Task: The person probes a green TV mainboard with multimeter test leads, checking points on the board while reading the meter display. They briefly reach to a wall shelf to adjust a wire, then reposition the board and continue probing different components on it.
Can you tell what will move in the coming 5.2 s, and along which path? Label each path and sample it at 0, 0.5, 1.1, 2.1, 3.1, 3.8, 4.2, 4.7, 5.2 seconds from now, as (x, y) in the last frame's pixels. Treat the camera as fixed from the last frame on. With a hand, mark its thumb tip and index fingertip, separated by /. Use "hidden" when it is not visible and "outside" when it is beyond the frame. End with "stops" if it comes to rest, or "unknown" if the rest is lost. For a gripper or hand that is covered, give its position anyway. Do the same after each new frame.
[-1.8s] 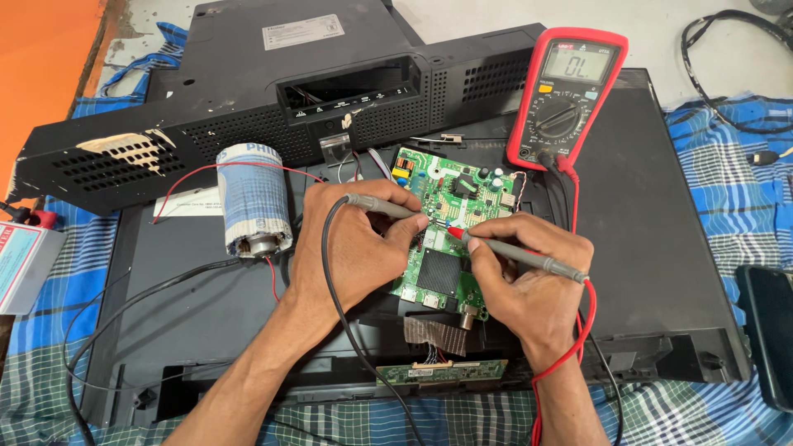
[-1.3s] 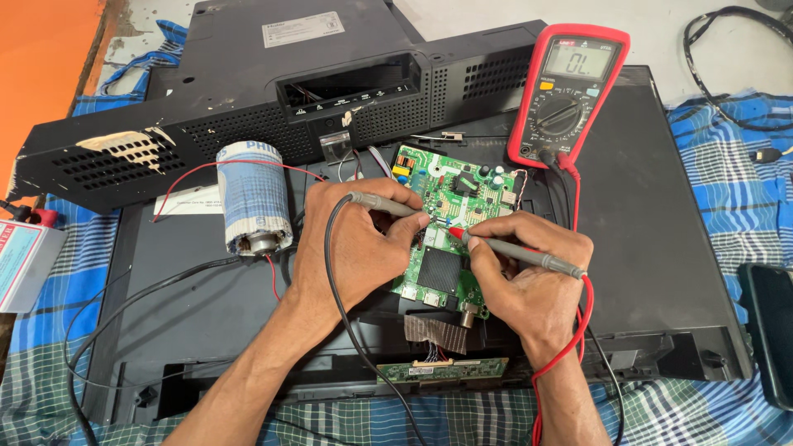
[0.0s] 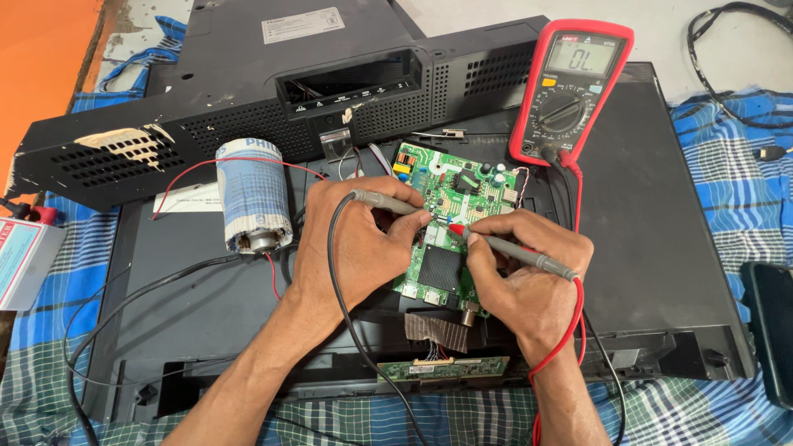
grey test probe with red lead: (514, 251) (515, 252) (513, 253) (420, 281) (388, 211) (409, 204) stops
grey test probe with black lead: (390, 203) (389, 203) (392, 204) (428, 289) (528, 257) (520, 256) stops
left hand: (423, 216)/(419, 209) (424, 214)/(419, 208) (424, 215)/(420, 208) (427, 233)/(441, 196) (427, 223)/(425, 207) (432, 219)/(425, 207) (431, 219)/(427, 206) stops
right hand: (478, 234)/(475, 226) (478, 232)/(476, 226) (478, 234)/(476, 229) (477, 252)/(477, 238) (494, 237)/(484, 225) (486, 235)/(478, 226) (482, 235)/(473, 227) stops

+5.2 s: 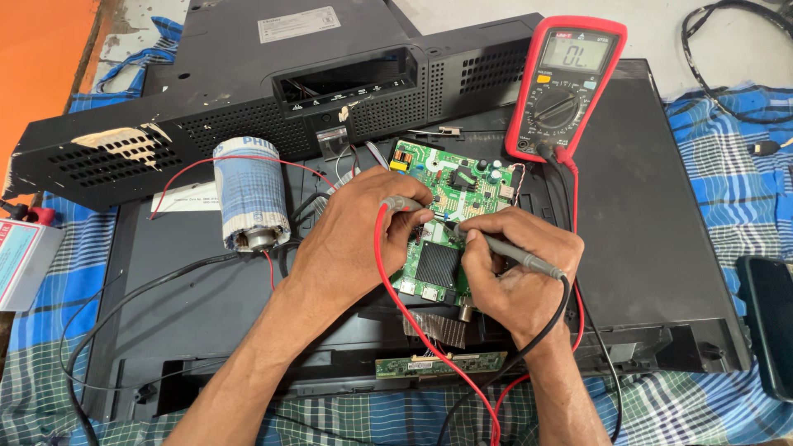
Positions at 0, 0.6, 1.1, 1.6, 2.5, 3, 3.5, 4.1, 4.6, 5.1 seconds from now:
grey test probe with black lead: (511, 251) (509, 251) (511, 250) (525, 241) (515, 244) stops
right hand: (475, 232)/(468, 222) (476, 230)/(470, 223) (477, 232)/(469, 222) (492, 224)/(485, 213) (478, 228)/(470, 216) stops

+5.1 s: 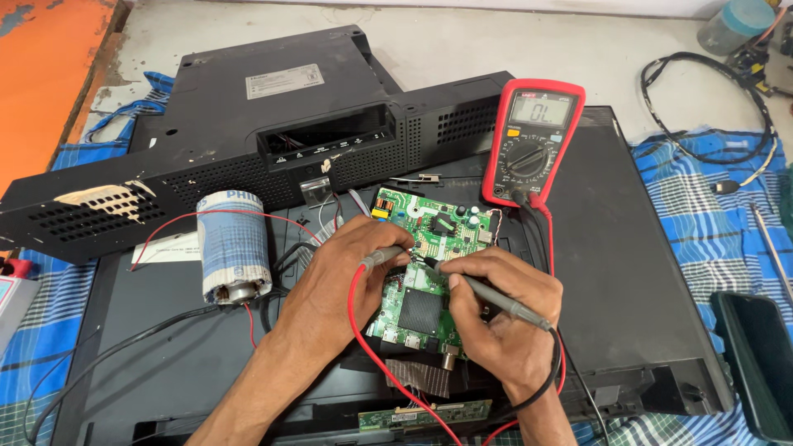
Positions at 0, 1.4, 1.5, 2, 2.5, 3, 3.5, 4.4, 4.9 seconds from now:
grey test probe with red lead: (384, 255) (384, 255) (384, 255) (385, 255) (400, 319) (462, 274) (507, 279) (495, 277) (494, 279)
grey test probe with black lead: (491, 295) (487, 296) (485, 296) (484, 298) (479, 324) (379, 251) (372, 245) (384, 242) (381, 240)
left hand: (393, 265)/(405, 245) (393, 268)/(403, 246) (392, 268)/(405, 245) (391, 267)/(404, 244) (421, 292)/(435, 245) (381, 236)/(380, 205) (408, 247)/(404, 235) (407, 255)/(402, 249) (406, 253)/(400, 246)
right hand: (456, 276)/(447, 264) (455, 278)/(447, 267) (455, 277)/(446, 266) (455, 281)/(446, 269) (427, 300)/(443, 278) (499, 257)/(503, 242) (473, 263)/(471, 251) (462, 268)/(460, 256) (463, 269)/(459, 257)

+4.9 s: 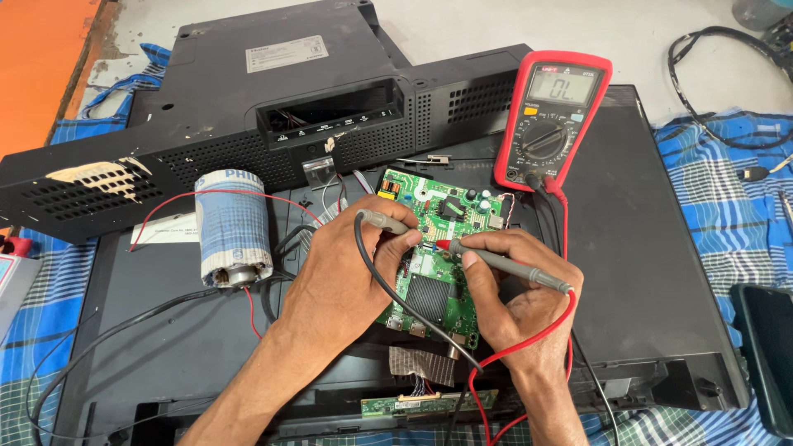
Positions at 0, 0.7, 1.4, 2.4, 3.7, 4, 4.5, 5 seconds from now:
right hand: (473, 254)/(469, 242) (472, 254)/(467, 244) (475, 253)/(471, 246) (484, 261)/(479, 255) stops

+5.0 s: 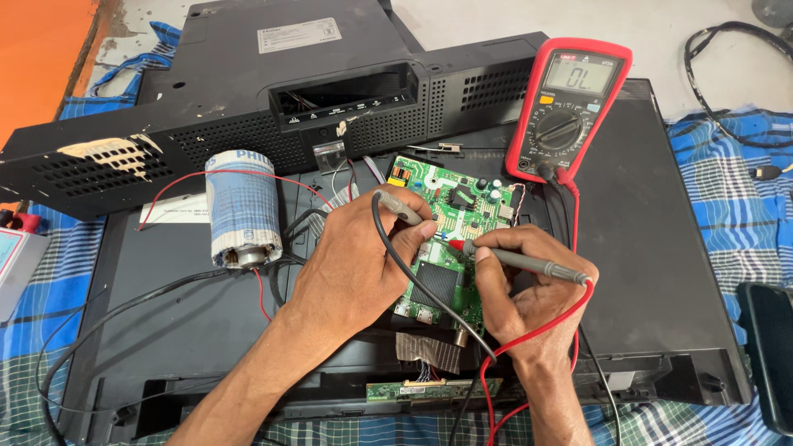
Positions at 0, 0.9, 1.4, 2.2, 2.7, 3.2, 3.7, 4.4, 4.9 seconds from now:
grey test probe with red lead: (520, 260) (519, 261) (519, 260) (525, 245) (515, 243) (515, 241) (513, 242) (519, 242) (555, 252)
grey test probe with black lead: (401, 208) (401, 209) (400, 209) (392, 217) (390, 218) (390, 217) (391, 217) (390, 218) (396, 225)
left hand: (433, 227)/(423, 224) (431, 228)/(422, 224) (431, 227)/(421, 224) (425, 235)/(416, 223) (424, 233)/(415, 224) (425, 233)/(416, 224) (424, 234)/(415, 224) (422, 234)/(415, 226) (432, 247)/(426, 237)
right hand: (489, 249)/(482, 244) (487, 249)/(482, 246) (488, 248)/(481, 245) (487, 227)/(488, 229) (479, 230)/(480, 237) (478, 230)/(478, 239) (473, 228)/(477, 236) (479, 229)/(481, 239) (516, 242)/(510, 246)

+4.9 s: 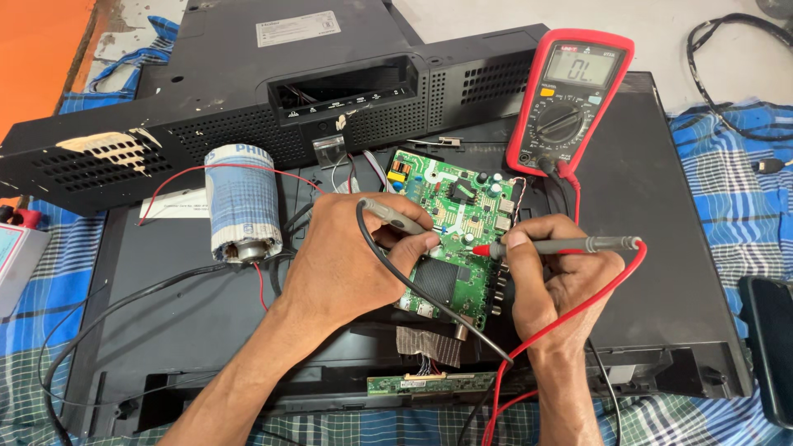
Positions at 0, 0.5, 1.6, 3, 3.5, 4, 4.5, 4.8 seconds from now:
grey test probe with red lead: (555, 245) (546, 246) stops

